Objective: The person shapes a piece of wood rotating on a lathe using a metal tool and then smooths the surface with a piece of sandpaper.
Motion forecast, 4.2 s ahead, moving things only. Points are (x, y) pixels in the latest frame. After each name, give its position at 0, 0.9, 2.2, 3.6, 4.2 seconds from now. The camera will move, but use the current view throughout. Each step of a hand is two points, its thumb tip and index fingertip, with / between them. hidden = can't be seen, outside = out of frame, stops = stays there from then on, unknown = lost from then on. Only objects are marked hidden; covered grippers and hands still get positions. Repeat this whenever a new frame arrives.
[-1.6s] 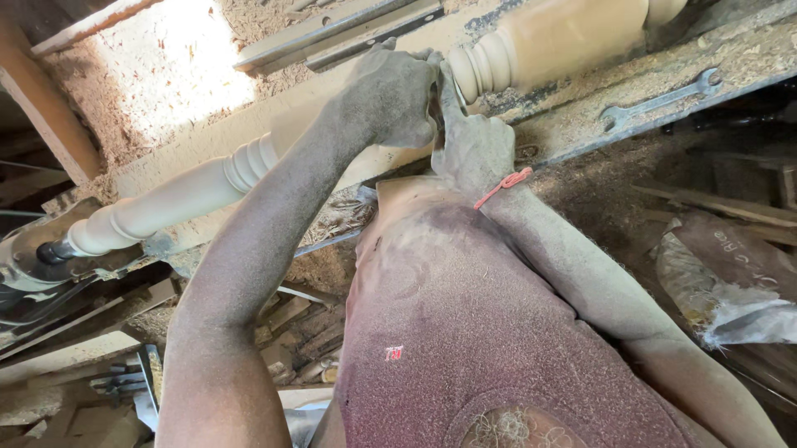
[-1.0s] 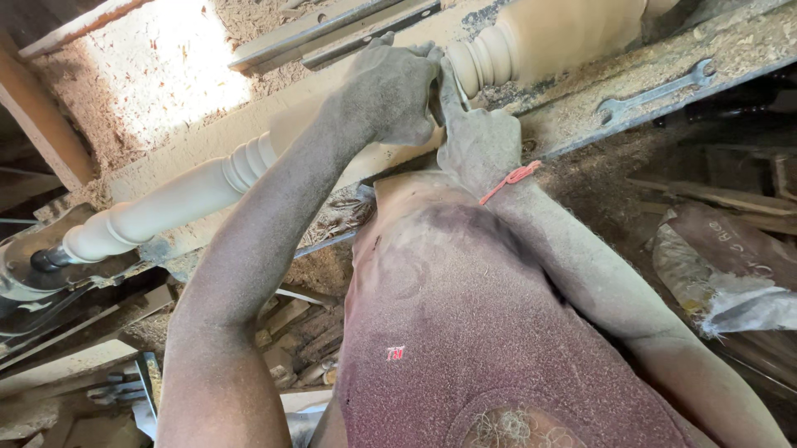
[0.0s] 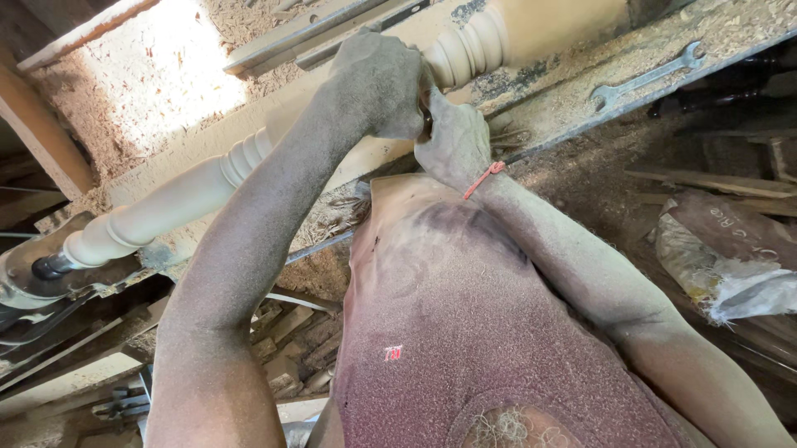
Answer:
folded strip of sandpaper: (426, 97) (458, 86) (447, 72) (436, 66) (448, 72)
left hand: (417, 130)/(417, 104) (433, 74)/(421, 58) (435, 69)/(447, 50) (428, 62)/(431, 56) (425, 64)/(443, 50)
right hand: (423, 128)/(424, 99) (466, 111)/(451, 90) (453, 107)/(454, 73) (453, 85)/(450, 72) (462, 105)/(458, 81)

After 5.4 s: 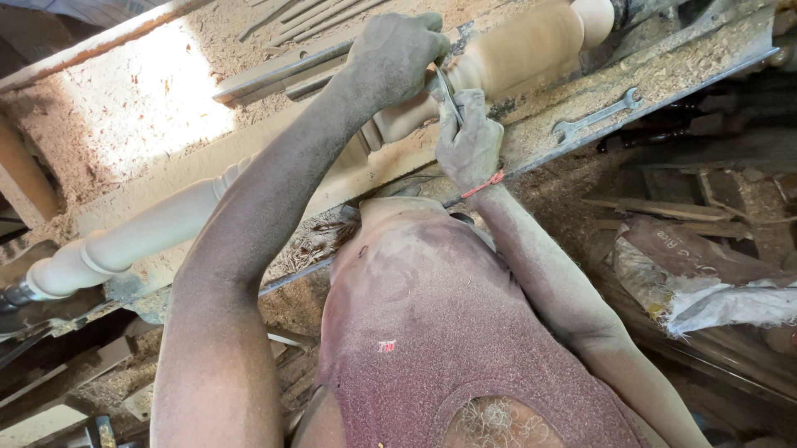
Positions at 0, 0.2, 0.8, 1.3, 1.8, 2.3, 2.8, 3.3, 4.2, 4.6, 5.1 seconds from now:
folded strip of sandpaper: (446, 90) (447, 90) (435, 70) (437, 72) (449, 74) (449, 75) (465, 59) (463, 82) (461, 96) stops
left hand: (427, 75)/(431, 61) (427, 77)/(428, 63) (427, 67)/(432, 50) (434, 73)/(431, 55) (451, 88)/(441, 58) (439, 78)/(433, 61) (452, 56)/(449, 46) (443, 77)/(461, 76) (441, 93)/(452, 81) stops
right hand: (444, 106)/(454, 100) (445, 106)/(453, 99) (447, 109)/(460, 80) (453, 103)/(460, 73) (464, 102)/(466, 77) (475, 108)/(470, 88) (486, 88)/(483, 63) (475, 125)/(481, 85) (473, 135)/(469, 118) (478, 129)/(473, 92) (477, 129)/(477, 93)

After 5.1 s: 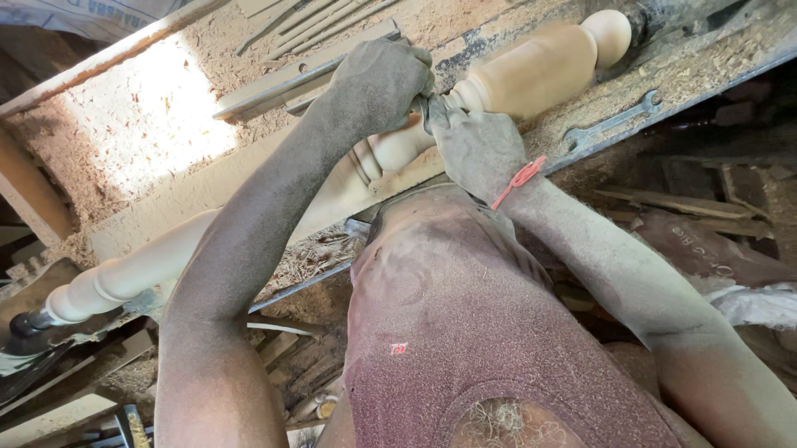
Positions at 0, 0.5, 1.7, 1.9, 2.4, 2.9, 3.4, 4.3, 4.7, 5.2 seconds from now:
folded strip of sandpaper: (426, 109) (453, 94) (435, 95) (433, 93) (435, 93) (434, 91) (438, 85) (445, 142) (450, 143) (459, 151)
left hand: (410, 105)/(415, 94) (435, 77)/(433, 61) (417, 86)/(420, 74) (419, 92)/(417, 74) (421, 94)/(421, 75) (417, 92)/(420, 71) (425, 76)/(432, 71) (447, 120)/(428, 105) (451, 142)/(425, 132) (449, 155)/(427, 143)
right hand: (446, 138)/(443, 101) (471, 120)/(464, 103) (435, 115)/(439, 107) (434, 117)/(444, 111) (428, 116)/(442, 107) (432, 112)/(444, 106) (451, 119)/(452, 91) (461, 152)/(445, 141) (468, 163)/(458, 154) (450, 178)/(456, 158)

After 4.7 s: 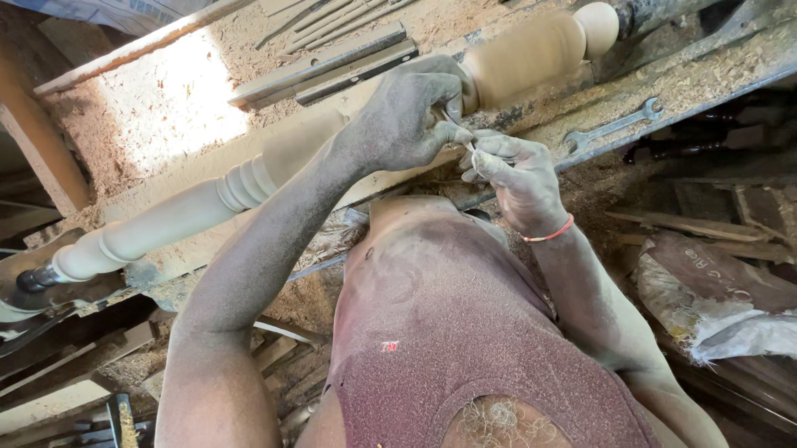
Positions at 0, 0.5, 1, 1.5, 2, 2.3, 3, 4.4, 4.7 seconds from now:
folded strip of sandpaper: (462, 137) (470, 145) (466, 146) (470, 153) (459, 126) (476, 116) (450, 103) (449, 100) (444, 98)
left hand: (463, 135)/(438, 123) (460, 148)/(440, 136) (453, 156)/(431, 141) (452, 164)/(435, 153) (463, 142)/(458, 114) (446, 110)/(471, 90) (439, 88)/(448, 84) (434, 97)/(435, 86) (435, 89)/(428, 86)
right hand: (478, 158)/(469, 150) (460, 173)/(467, 153) (464, 181)/(471, 153) (483, 176)/(487, 157) (477, 164)/(477, 145) (484, 142)/(493, 105) (460, 141)/(464, 109) (458, 145)/(457, 102) (456, 147)/(456, 101)

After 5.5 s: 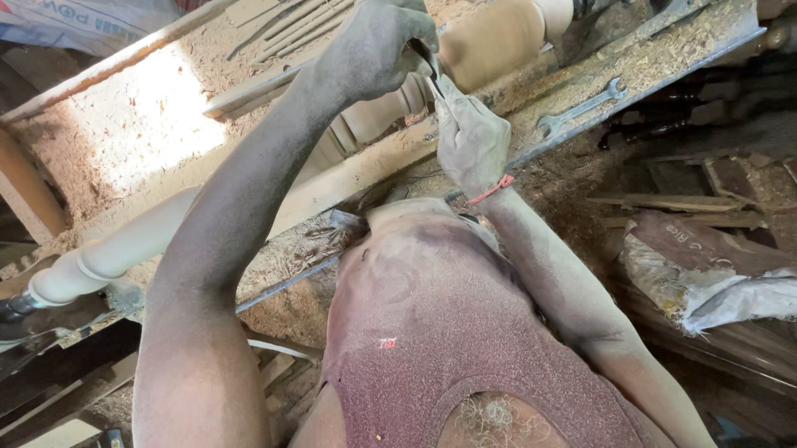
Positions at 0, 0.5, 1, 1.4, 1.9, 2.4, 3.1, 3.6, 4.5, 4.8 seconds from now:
folded strip of sandpaper: (430, 68) (432, 72) (446, 73) (455, 84) (450, 86) (450, 64) (447, 98) (448, 97) (463, 79) (458, 88)
left hand: (421, 63)/(425, 51) (418, 65)/(428, 53) (438, 61)/(436, 51) (424, 62)/(448, 40) (429, 81)/(451, 26) (441, 57)/(437, 38) (427, 78)/(428, 68) (428, 77)/(431, 69) (450, 72)/(437, 52) (442, 77)/(438, 54)
right hand: (443, 104)/(444, 77) (444, 116)/(444, 75) (461, 113)/(478, 79) (461, 119)/(478, 83) (454, 124)/(471, 80) (464, 98)/(465, 92) (450, 113)/(455, 97) (450, 108)/(454, 105) (467, 95)/(472, 87) (458, 102)/(468, 94)

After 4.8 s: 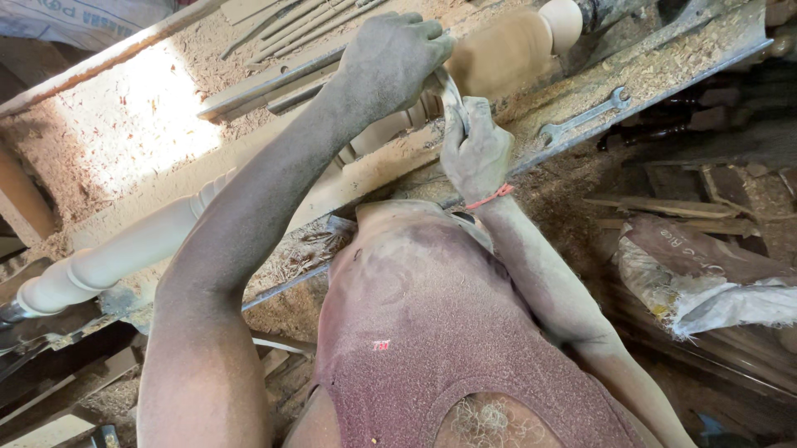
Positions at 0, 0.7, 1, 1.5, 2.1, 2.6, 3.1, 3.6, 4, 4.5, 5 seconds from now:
folded strip of sandpaper: (451, 95) (449, 94) (450, 97) (448, 88) (449, 84) (448, 79) (447, 80) (432, 91) (429, 99) stops
left hand: (435, 83)/(431, 60) (424, 78)/(435, 57) (424, 73)/(432, 57) (416, 76)/(424, 61) (424, 78)/(424, 61) (427, 69)/(421, 61) (426, 66)/(421, 58) (409, 79)/(421, 71) (421, 94)/(418, 82) (414, 98)/(416, 86) (414, 99)/(414, 86)
right hand: (451, 109)/(461, 100) (445, 112)/(458, 109) (445, 111)/(457, 110) (445, 109)/(457, 109) (448, 109)/(459, 105) (446, 108)/(459, 104) (445, 103)/(456, 100) (440, 127)/(447, 91) (434, 134)/(444, 89) stops

